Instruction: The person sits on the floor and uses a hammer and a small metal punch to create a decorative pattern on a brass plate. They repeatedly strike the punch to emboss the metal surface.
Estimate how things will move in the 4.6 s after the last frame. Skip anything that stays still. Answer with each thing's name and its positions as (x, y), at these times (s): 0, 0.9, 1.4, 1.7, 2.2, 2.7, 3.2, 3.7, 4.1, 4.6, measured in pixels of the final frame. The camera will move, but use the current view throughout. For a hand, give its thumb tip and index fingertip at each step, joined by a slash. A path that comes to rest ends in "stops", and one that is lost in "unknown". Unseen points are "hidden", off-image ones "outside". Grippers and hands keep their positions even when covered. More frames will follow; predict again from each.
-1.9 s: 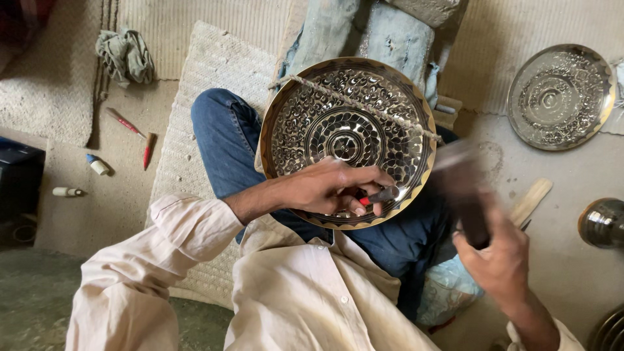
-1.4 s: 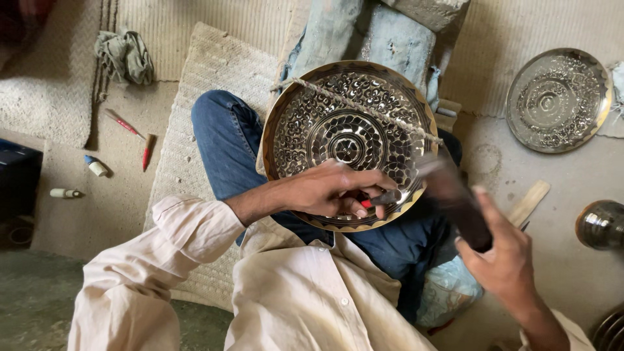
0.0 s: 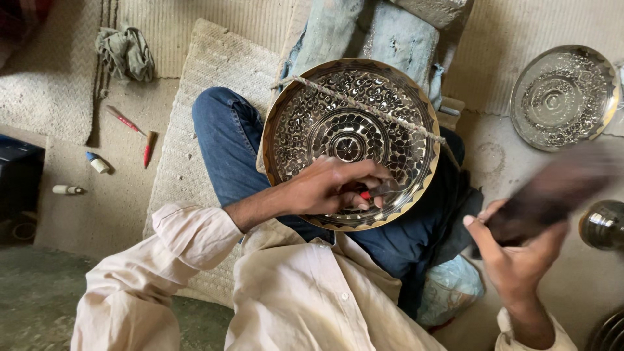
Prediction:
dark wooden mallet: (541, 203) (456, 188) (459, 194) (465, 189) (466, 192) (543, 217) (456, 200) (465, 204) (471, 202) (452, 210)
left hand: (366, 205)/(387, 177) (369, 207)/(393, 178) (367, 209)/(393, 180) (369, 209)/(395, 180) (369, 205)/(387, 174) (368, 206)/(398, 184) (368, 212)/(400, 187) (367, 209)/(402, 189) (368, 207)/(400, 188) (368, 208)/(392, 193)
right hand: (471, 216)/(513, 197) (457, 222)/(478, 176) (459, 226)/(485, 173) (461, 221)/(486, 174) (461, 219)/(491, 173) (468, 224)/(533, 206) (456, 230)/(479, 191) (453, 235)/(484, 186) (461, 233)/(493, 183) (482, 237)/(478, 196)

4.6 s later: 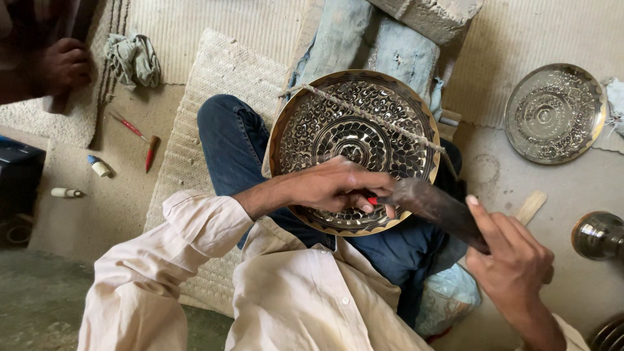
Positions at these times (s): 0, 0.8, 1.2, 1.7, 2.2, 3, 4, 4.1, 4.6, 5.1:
dark wooden mallet: (451, 215) (513, 233) (491, 217) (448, 217) (500, 216) (535, 231) (503, 267) (503, 262) (454, 248) (508, 255)
small metal punch with red band: (381, 200) (383, 205) (383, 204) (383, 205) (384, 206) (385, 198) (398, 208) (398, 219) stops
left hand: (373, 211)/(396, 196) (368, 209)/(408, 198) (369, 213)/(407, 197) (360, 204)/(406, 201) (364, 207)/(407, 199) (373, 206)/(406, 189) (383, 216)/(418, 208) (373, 211)/(421, 220) (381, 224)/(421, 220) (378, 222)/(422, 222)
right hand: (481, 242)/(477, 202) (463, 238)/(481, 230) (453, 239)/(483, 213) (460, 242)/(474, 210) (461, 244)/(515, 204) (469, 238)/(506, 221) (449, 268)/(476, 265) (454, 269)/(499, 257) (456, 275)/(480, 250) (465, 275)/(519, 244)

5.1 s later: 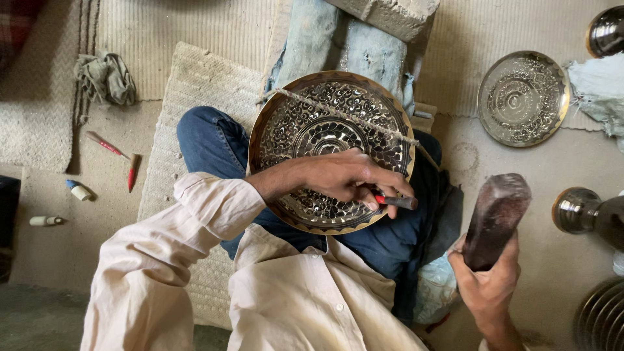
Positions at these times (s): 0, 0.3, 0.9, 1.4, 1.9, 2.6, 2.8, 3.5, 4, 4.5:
dark wooden mallet: (494, 222) (453, 221) (456, 220) (537, 232) (481, 213) (455, 177) (458, 172) (428, 180) (456, 166) (462, 171)
small metal punch with red band: (390, 201) (390, 201) (390, 202) (391, 195) (372, 167) (375, 176) stops
left hand: (372, 205)/(412, 198) (365, 200)/(414, 198) (363, 200)/(414, 201) (370, 201)/(413, 193) (368, 182)/(382, 147) (369, 191)/(390, 163) (370, 193)/(390, 166) (368, 196)/(388, 169) (366, 193)/(390, 168) (368, 190)/(387, 162)
right hand: (458, 247)/(503, 210) (461, 250)/(479, 215) (468, 247)/(487, 216) (471, 244)/(525, 224) (413, 224)/(460, 193) (442, 217)/(465, 177) (443, 219)/(465, 174) (448, 213)/(456, 166) (445, 213)/(457, 163) (440, 206)/(473, 167)

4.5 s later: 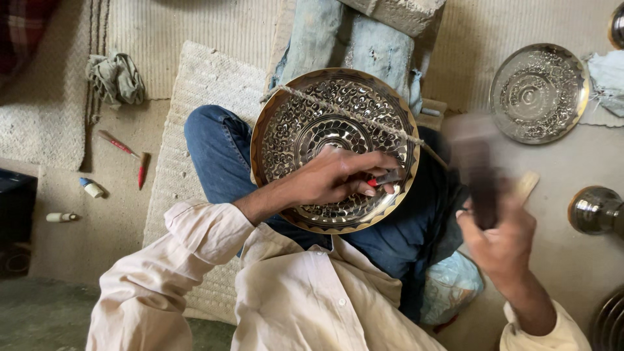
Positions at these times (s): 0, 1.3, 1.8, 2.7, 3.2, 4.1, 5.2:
dark wooden mallet: (476, 175) (429, 171) (444, 163) (422, 172) (432, 171) (418, 163) (406, 149)
small metal punch with red band: (381, 180) (370, 177) (369, 176) (367, 178) (348, 167) (345, 186) (346, 184)
left hand: (373, 194)/(394, 166) (363, 190)/(379, 161) (365, 189)/(380, 160) (362, 189)/(378, 165) (351, 174)/(354, 149) (346, 192)/(346, 171) (348, 192)/(352, 167)
right hand: (451, 211)/(488, 172) (458, 202)/(470, 148) (452, 201)/(462, 146) (452, 193)/(463, 140) (453, 195)/(438, 144) (443, 180)/(426, 132) (436, 173)/(416, 128)

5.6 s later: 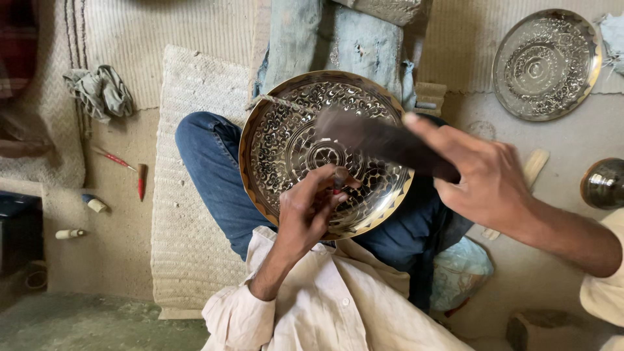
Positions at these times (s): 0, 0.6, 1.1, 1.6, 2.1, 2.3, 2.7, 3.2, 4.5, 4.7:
dark wooden mallet: (400, 144) (397, 148) (438, 105) (406, 155) (472, 154) (477, 122) (407, 147) (428, 165) (408, 139) (416, 162)
small metal punch with red band: (336, 186) (337, 186) (331, 181) (321, 182) (335, 192) stops
left hand: (339, 192)/(343, 165) (337, 192)/(342, 169) (334, 188)/(334, 166) (333, 188)/(319, 163) (341, 203)/(334, 172) (345, 203)/(338, 172) (346, 203)/(339, 171) (348, 204)/(340, 171) (346, 204)/(345, 171) (345, 205)/(345, 174)
right hand: (440, 167)/(408, 122) (445, 169)/(405, 127) (435, 168)/(433, 110) (431, 182)/(433, 134) (435, 193)/(458, 168) (454, 175)/(505, 124) (441, 182)/(402, 137) (451, 181)/(402, 138) (455, 180)/(412, 127) (453, 181)/(415, 131)

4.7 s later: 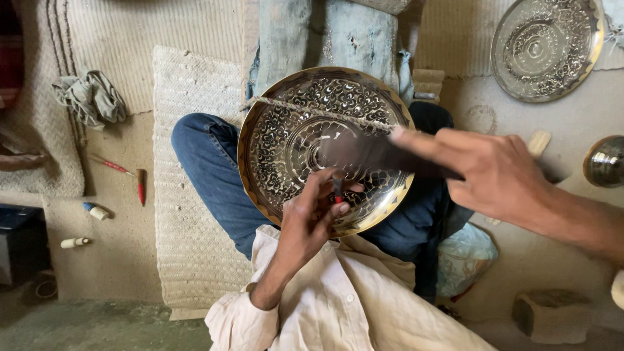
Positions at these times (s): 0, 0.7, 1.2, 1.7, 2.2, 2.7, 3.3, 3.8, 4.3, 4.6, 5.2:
dark wooden mallet: (414, 156) (471, 95) (407, 152) (406, 138) (429, 164) (416, 128) (426, 163) (426, 162) (412, 135) (429, 163) (420, 158)
left hand: (344, 204)/(342, 173) (338, 200)/(335, 170) (339, 199)/(336, 168) (340, 200)/(338, 169) (339, 201)/(339, 169) (341, 202)/(341, 172) (338, 197)/(328, 167) (339, 203)/(336, 170) stops
right hand: (453, 173)/(412, 125) (450, 157)/(437, 118) (444, 173)/(412, 119) (447, 168)/(405, 123) (446, 166)/(408, 126) (452, 170)/(410, 129) (455, 166)/(398, 137) (453, 178)/(402, 129) (452, 179)/(415, 122) (462, 179)/(411, 130) (459, 180)/(412, 132)

